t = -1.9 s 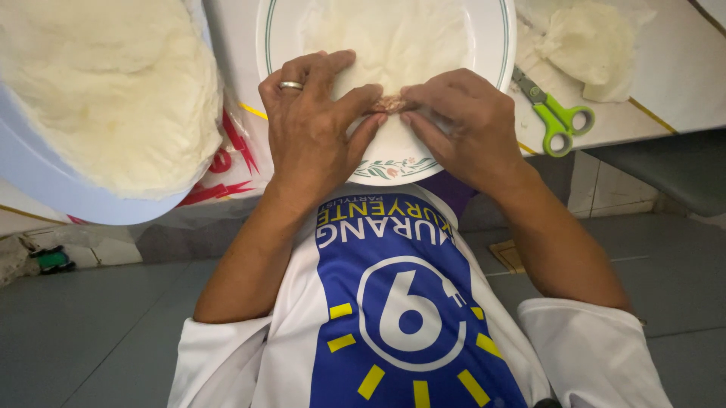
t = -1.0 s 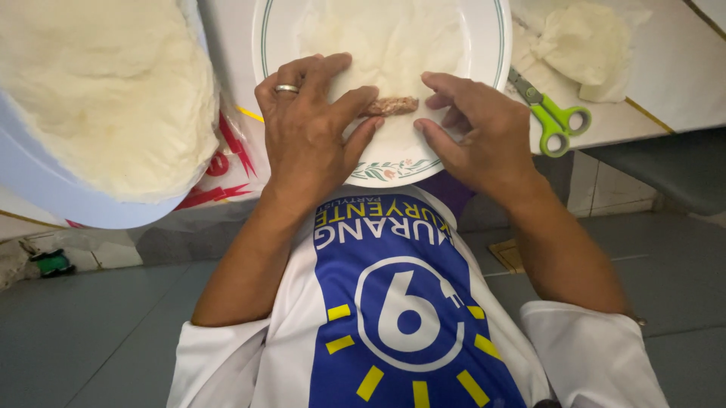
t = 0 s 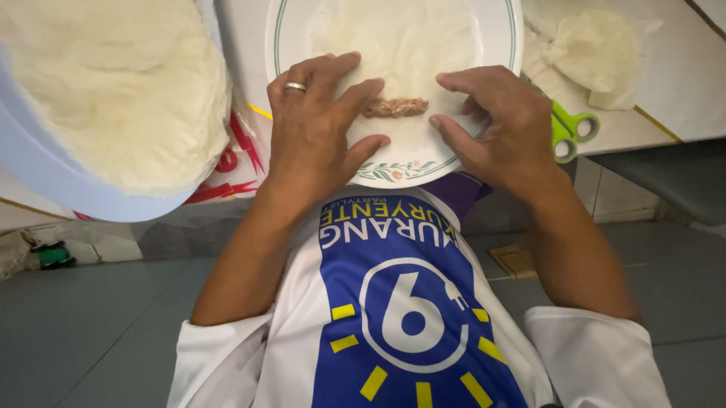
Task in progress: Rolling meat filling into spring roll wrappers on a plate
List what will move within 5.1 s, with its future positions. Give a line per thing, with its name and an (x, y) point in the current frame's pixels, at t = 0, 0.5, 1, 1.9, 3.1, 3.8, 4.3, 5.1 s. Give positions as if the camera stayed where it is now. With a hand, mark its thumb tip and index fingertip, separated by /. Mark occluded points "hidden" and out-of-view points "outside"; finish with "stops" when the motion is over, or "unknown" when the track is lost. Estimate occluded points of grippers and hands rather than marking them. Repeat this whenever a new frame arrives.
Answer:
small log of meat filling: (396, 108) (391, 106) (385, 108) (377, 109) (384, 108) (393, 106) stops
left hand: (382, 143)/(378, 87) (365, 136)/(361, 95) (367, 121)/(367, 99) (369, 111)/(368, 105) (380, 111)/(377, 104) (365, 130)/(359, 84) (374, 149)/(364, 113) (383, 125)/(380, 127)
right hand: (436, 116)/(441, 84) (400, 110)/(406, 86) (388, 126)/(391, 94) (386, 112)/(383, 104) (393, 109)/(395, 107) (415, 152)/(420, 111) (414, 135)/(415, 114) (417, 146)/(428, 105)

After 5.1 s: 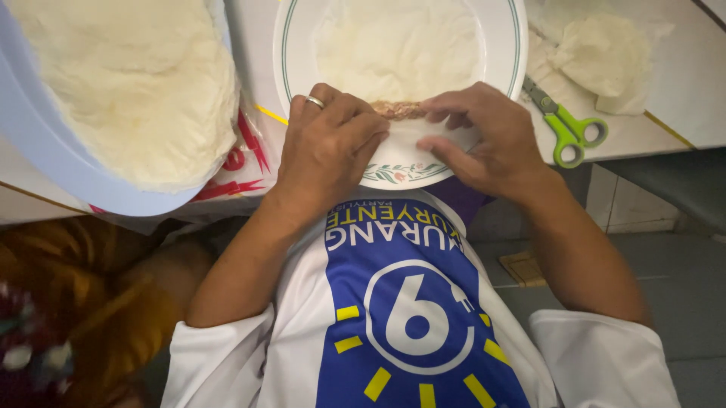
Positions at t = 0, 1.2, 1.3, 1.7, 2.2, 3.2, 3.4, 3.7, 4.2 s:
thin white spring roll wrapper: (397, 63) (397, 55) (398, 55) (396, 55) (397, 53) (393, 32) (392, 34) (396, 39) (395, 41)
left hand: (384, 127)/(381, 129) (386, 109)/(381, 107) (386, 106)/(380, 105) (389, 105)/(382, 100) (377, 97)/(381, 82) (382, 109)/(378, 105) (379, 112)/(379, 104) (380, 111)/(381, 101) (380, 118)/(382, 101)
right hand: (418, 147)/(429, 107) (424, 106)/(436, 80) (431, 100)/(448, 73) (408, 115)/(408, 106) (401, 109)/(400, 93) (402, 108)/(400, 96) (399, 111)/(394, 93) (395, 106)/(388, 93) (413, 110)/(410, 93)

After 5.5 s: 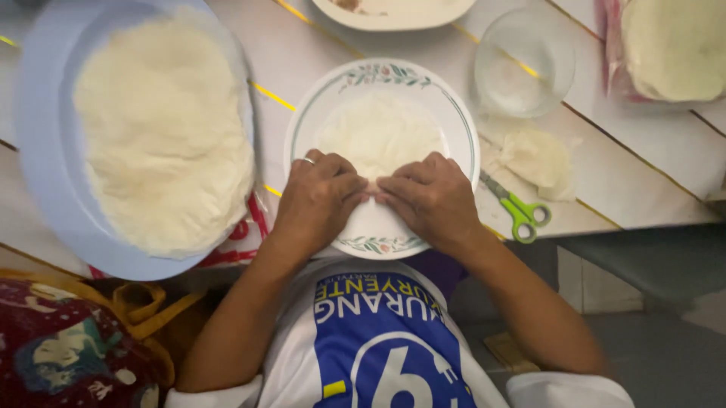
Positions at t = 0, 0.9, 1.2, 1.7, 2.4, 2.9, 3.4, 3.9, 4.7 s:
left hand: (363, 195)/(364, 188) (367, 205)/(370, 177) (381, 202)/(384, 181) (396, 196)/(398, 185) (399, 198)/(399, 185) (401, 193)/(405, 183) stops
right hand: (381, 193)/(379, 184) (441, 163)/(446, 137) (428, 153)/(443, 130) (412, 196)/(408, 183) (436, 151)/(442, 122) (443, 144)/(441, 123) (427, 173)/(453, 112) (424, 185)/(437, 126) (422, 185)/(440, 128)

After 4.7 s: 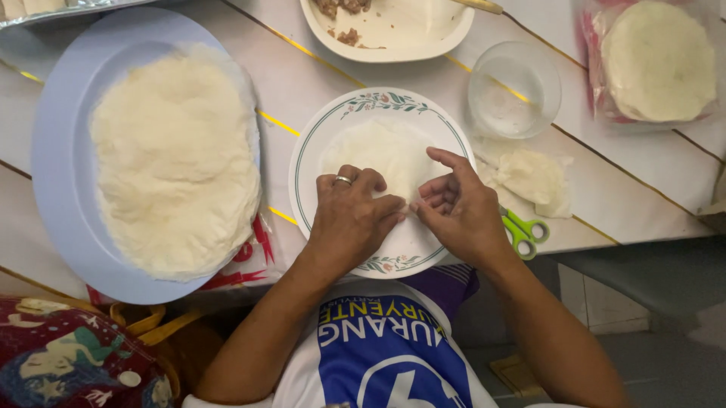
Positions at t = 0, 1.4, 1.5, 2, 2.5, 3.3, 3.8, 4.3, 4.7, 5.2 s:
left hand: (398, 215)/(400, 206) (388, 216)/(398, 186) (387, 217)/(397, 188) (385, 215)/(388, 206) (386, 215)/(390, 206) (383, 216)/(387, 207) (385, 220)/(390, 205) (376, 224)/(386, 199) (378, 223)/(393, 194) (382, 222)/(395, 206)
right hand: (416, 207)/(431, 152) (400, 199)/(394, 184) (401, 197)/(394, 185) (399, 160)/(393, 146) (405, 206)/(400, 202) (403, 157)/(403, 142) (392, 224)/(389, 208) (385, 227)/(383, 205) (401, 183)/(397, 168) (397, 179)/(393, 157)

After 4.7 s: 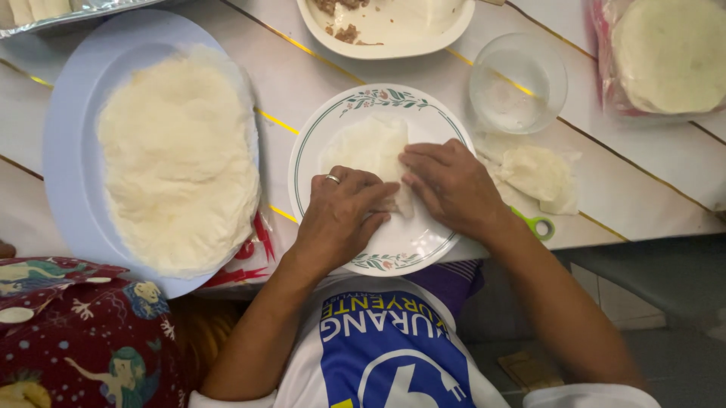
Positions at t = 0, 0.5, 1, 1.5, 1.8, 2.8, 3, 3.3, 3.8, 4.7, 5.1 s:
left hand: (382, 218)/(396, 188) (386, 216)/(398, 201) (384, 222)/(393, 202) (352, 218)/(360, 200) (350, 214)/(352, 204) (347, 209)/(349, 208) (350, 206)/(355, 198) (356, 207)/(353, 179) (347, 196)/(337, 161) (360, 198)/(360, 161) (374, 210)/(371, 166)
right hand: (405, 178)/(400, 162) (400, 173)/(396, 151) (404, 189)/(390, 192) (377, 215)/(376, 198) (375, 213)/(371, 197) (370, 211)/(368, 198) (370, 211)/(367, 199) (370, 210)/(366, 198) (369, 211)/(366, 199) (371, 213)/(368, 200) (379, 221)/(375, 198)

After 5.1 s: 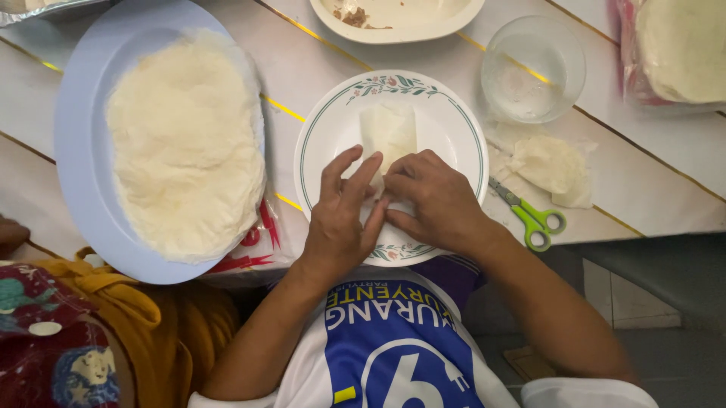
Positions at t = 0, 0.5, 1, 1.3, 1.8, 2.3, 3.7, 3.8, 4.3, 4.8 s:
thin white spring roll wrapper: (388, 145) (385, 150) (384, 153) (384, 153) (384, 153) (384, 154) (385, 160) (385, 160) (390, 158) (383, 159)
left hand: (380, 200)/(378, 154) (379, 200)/(378, 159) (354, 198)/(362, 168) (377, 216)/(379, 188) (390, 230)/(383, 184) (397, 234)/(391, 186) stops
right hand: (385, 211)/(382, 187) (396, 190)/(386, 149) (392, 162)/(390, 133) (389, 162)/(389, 132) (390, 164)/(390, 132) (386, 161)/(386, 126) (377, 137)/(396, 121) (376, 135)/(397, 119) (418, 113)/(418, 105) (377, 157)/(369, 143)

